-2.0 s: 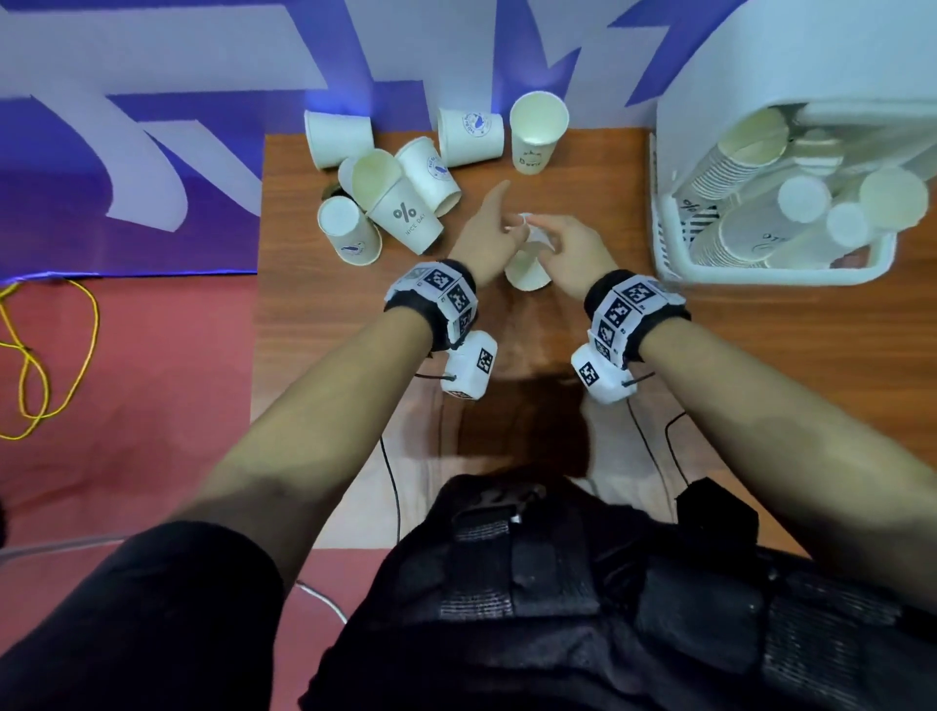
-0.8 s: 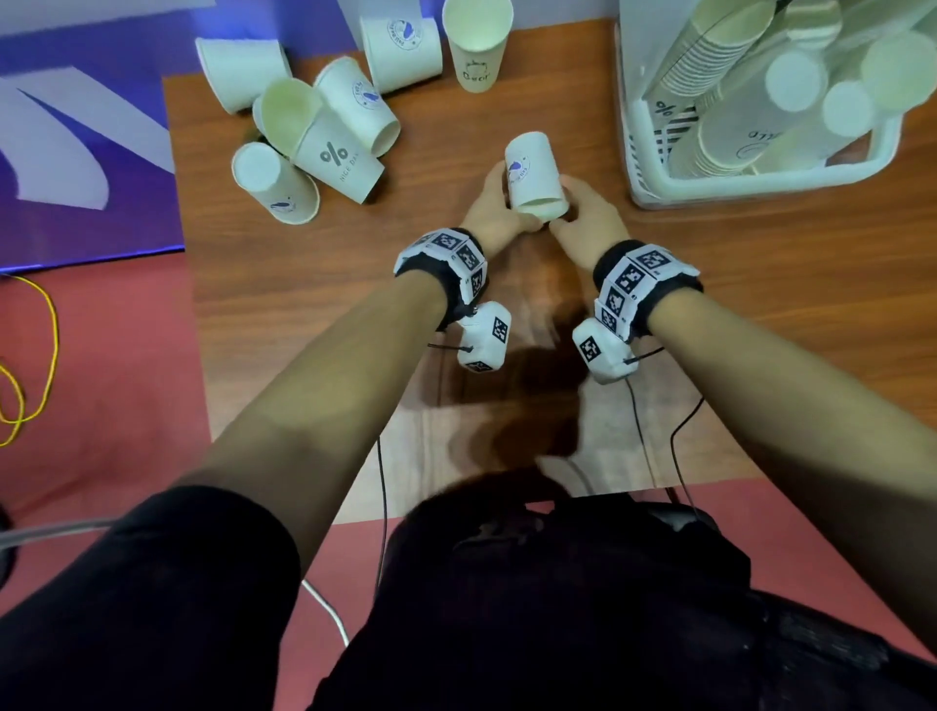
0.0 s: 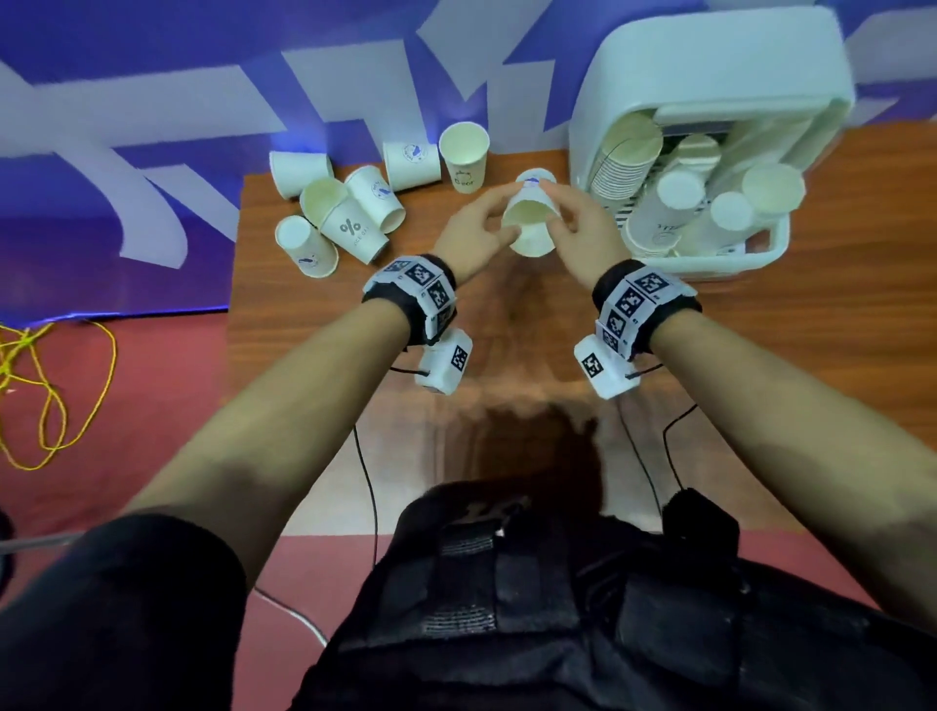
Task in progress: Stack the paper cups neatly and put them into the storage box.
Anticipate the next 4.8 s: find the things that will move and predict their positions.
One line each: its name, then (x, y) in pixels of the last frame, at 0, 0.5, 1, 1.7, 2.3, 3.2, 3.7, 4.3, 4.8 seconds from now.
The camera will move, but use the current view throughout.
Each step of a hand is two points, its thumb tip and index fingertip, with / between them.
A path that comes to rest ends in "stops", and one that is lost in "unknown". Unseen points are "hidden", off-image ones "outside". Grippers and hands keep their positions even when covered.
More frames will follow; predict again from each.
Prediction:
white paper cup with blue logo: (531, 214) (688, 188) (812, 162) (779, 180) (779, 189) (750, 192) (767, 187) (775, 188) (775, 188)
left hand: (520, 233)/(528, 194) (708, 219)/(712, 150) (821, 210)/(863, 105) (802, 213)/(807, 129) (785, 206)/(803, 133) (745, 232)/(757, 189) (739, 232)/(750, 196) (561, 240)/(578, 201) (441, 238)/(448, 194)
right hand: (557, 219)/(544, 184) (762, 173)/(741, 141) (901, 155)/(894, 105) (864, 176)/(867, 125) (853, 188)/(841, 147) (811, 235)/(796, 186) (815, 228)/(806, 178) (642, 242)/(622, 201) (499, 244)/(492, 205)

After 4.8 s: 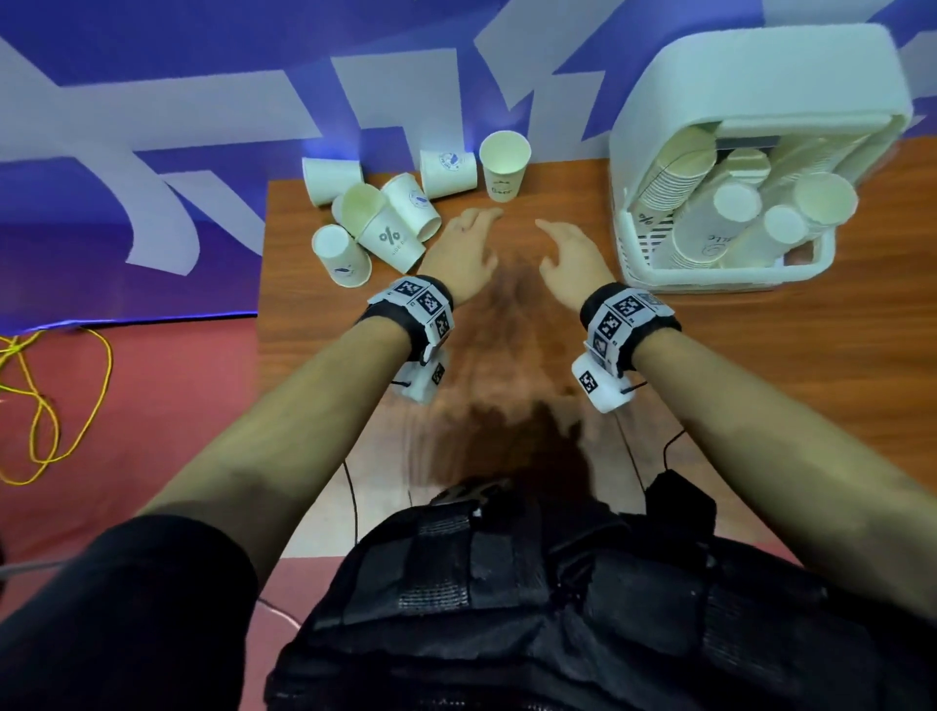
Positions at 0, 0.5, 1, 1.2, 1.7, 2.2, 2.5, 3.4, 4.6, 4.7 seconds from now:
white paper cup with black lettering: (504, 164) (504, 164) (504, 164) (507, 161) (516, 180) (536, 196) (532, 198) (653, 195) (797, 203) (797, 199)
left hand: (489, 251)/(496, 207) (489, 212)/(482, 167) (482, 205)/(471, 167) (492, 206)/(484, 164) (488, 199)/(495, 196) (503, 224)/(517, 196) (526, 229)/(519, 190) (650, 225)/(649, 162) (791, 234)/(804, 161) (789, 229)/(802, 158)
right hand: (549, 257)/(541, 218) (527, 218)/(537, 173) (528, 201)/(529, 157) (533, 198)/(530, 155) (557, 208)/(531, 195) (557, 224)/(544, 192) (557, 227)/(545, 192) (682, 235)/(684, 202) (835, 226)/(847, 161) (833, 222)/(845, 157)

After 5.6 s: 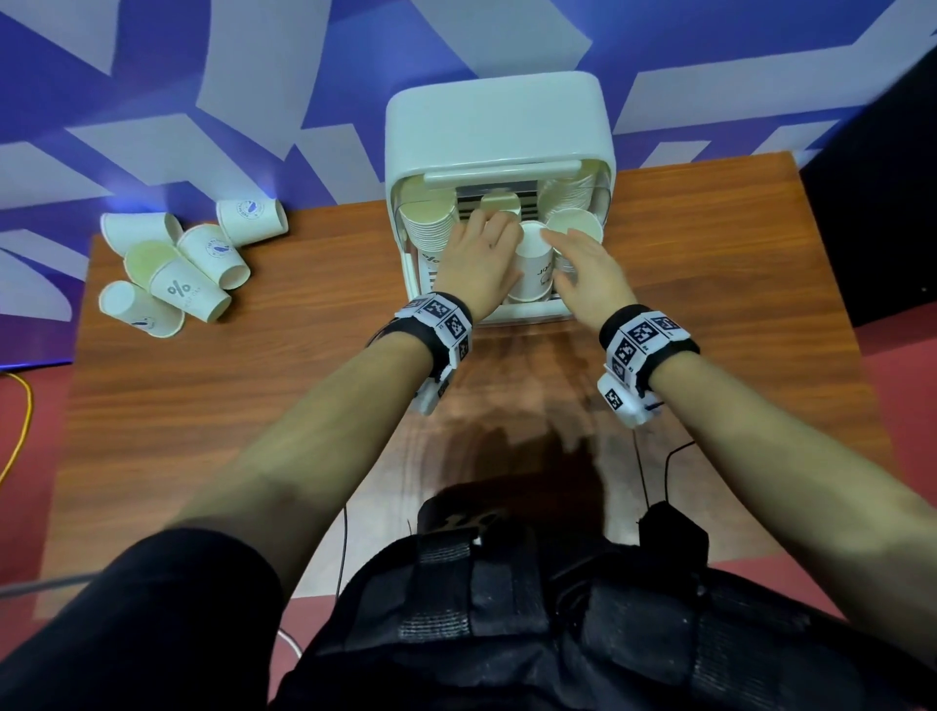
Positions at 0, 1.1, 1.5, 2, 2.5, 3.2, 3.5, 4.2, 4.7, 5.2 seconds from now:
paper cup with percent sign: (177, 281) (177, 281) (177, 281) (177, 281) (177, 281) (177, 281) (177, 281) (197, 284) (223, 300) (319, 302)
left hand: (507, 279)/(507, 247) (491, 278)/(498, 222) (476, 270)/(491, 221) (485, 275)/(502, 252) (480, 279)/(498, 262) (281, 309)/(296, 276) (211, 311)/(220, 277) (169, 312)/(169, 279) (173, 296)/(181, 266) (264, 313)/(284, 277)
right hand: (561, 272)/(546, 234) (528, 282)/(530, 232) (526, 279)/(524, 237) (527, 284)/(527, 246) (528, 278)/(518, 247) (323, 301)/(318, 264) (247, 305)/(248, 269) (205, 326)/(222, 290) (212, 339)/(230, 294) (295, 331)/(332, 292)

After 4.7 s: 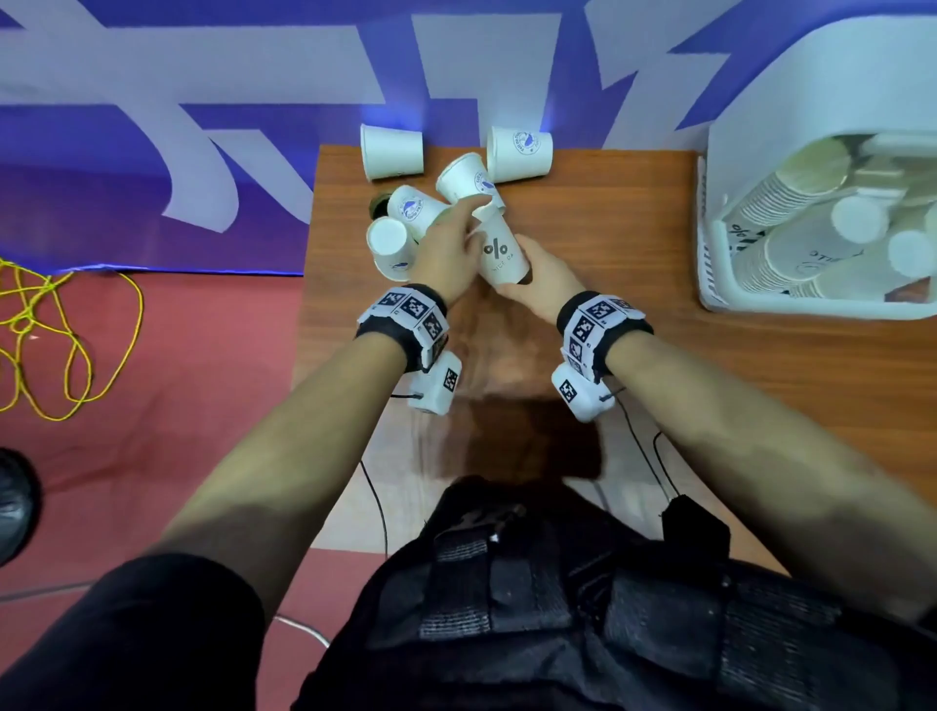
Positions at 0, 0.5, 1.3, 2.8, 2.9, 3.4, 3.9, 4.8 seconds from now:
paper cup with percent sign: (498, 245) (640, 268) (847, 214) (879, 227) (890, 223) (879, 223) (871, 222) (830, 208)
left hand: (479, 236)/(488, 202) (608, 274)/(634, 235) (818, 264)/(824, 255) (848, 274)/(848, 269) (855, 270)/(859, 259) (821, 238)/(836, 191) (776, 258)/(801, 212) (799, 258)/(833, 189)
right hand: (498, 289)/(511, 239) (637, 300)/(664, 259) (881, 276)/(918, 192) (920, 282)/(885, 281) (928, 276)/(894, 272) (932, 271)/(903, 258) (923, 274)/(891, 256) (858, 245)/(838, 239)

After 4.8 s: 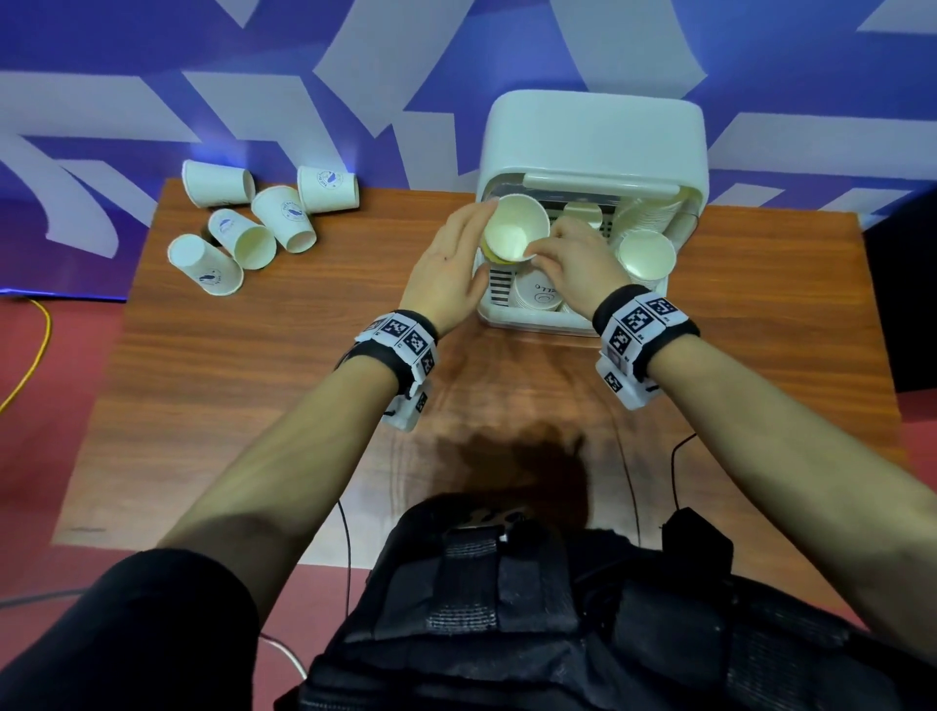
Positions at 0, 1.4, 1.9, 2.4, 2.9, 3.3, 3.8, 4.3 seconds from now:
paper cup with percent sign: (514, 230) (512, 213) (516, 201) stops
white paper cup with blue logo: (205, 264) (205, 264) (205, 264) (205, 264) (208, 263) (222, 274) (283, 249) (457, 270)
left hand: (481, 267)/(491, 212) (487, 267)/(505, 218) (409, 299)/(425, 261) (211, 297)/(218, 262) (198, 278)/(185, 240) (216, 272)/(205, 252) (269, 234)/(264, 218) (454, 272)/(446, 239)
right hand: (532, 259)/(528, 256) (526, 262)/(526, 226) (456, 289)/(449, 276) (260, 296)/(255, 270) (218, 267)/(219, 240) (230, 279)/(226, 246) (276, 278)/(294, 211) (444, 311)/(467, 240)

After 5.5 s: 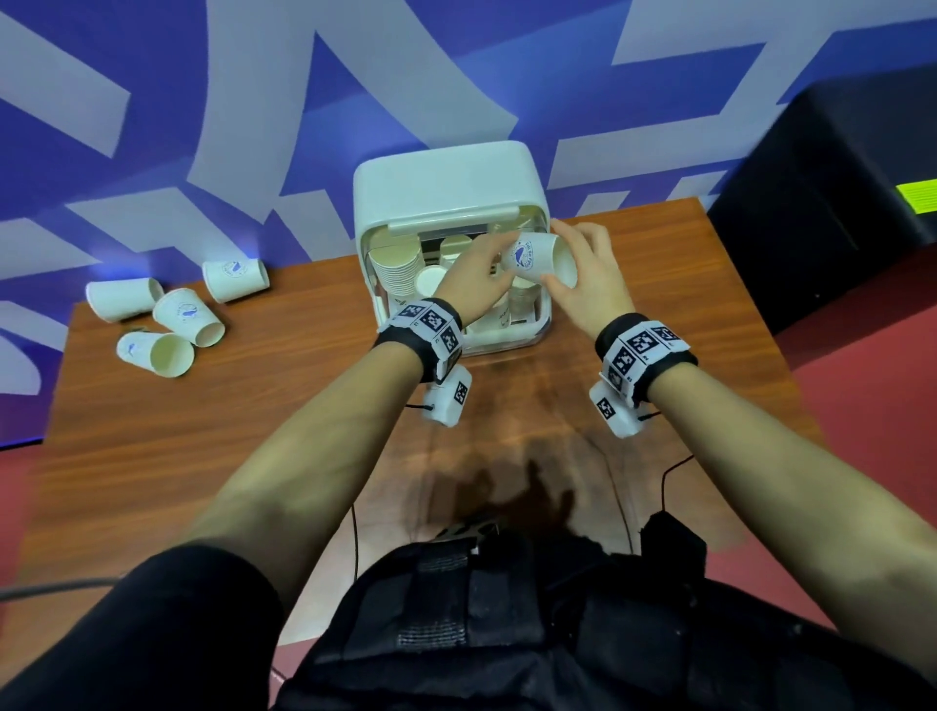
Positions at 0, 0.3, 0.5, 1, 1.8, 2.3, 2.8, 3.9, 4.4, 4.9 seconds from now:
white paper cup with blue logo: (542, 258) (533, 262) (534, 252) (536, 257) (521, 268) (517, 266) (526, 268) stops
white paper cup with blue logo: (189, 317) (189, 317) (189, 317) (189, 317) (189, 317) (189, 317) (189, 317) (190, 314) (212, 330) (271, 308)
left hand: (512, 270)/(519, 237) (503, 276)/(511, 240) (506, 276)/(517, 232) (498, 285)/(515, 233) (501, 294)/(507, 266) (474, 302)/(488, 285) (277, 354)/(293, 324) (182, 342)/(160, 308) (207, 355)/(179, 312) (258, 336)/(239, 283)
right hand: (544, 277)/(554, 223) (535, 277)/(543, 226) (542, 273)/(539, 236) (548, 282)/(531, 265) (529, 309)/(513, 271) (521, 293)/(507, 264) (334, 333)/(315, 301) (202, 339)/(207, 311) (217, 337)/(222, 313) (265, 321)/(288, 294)

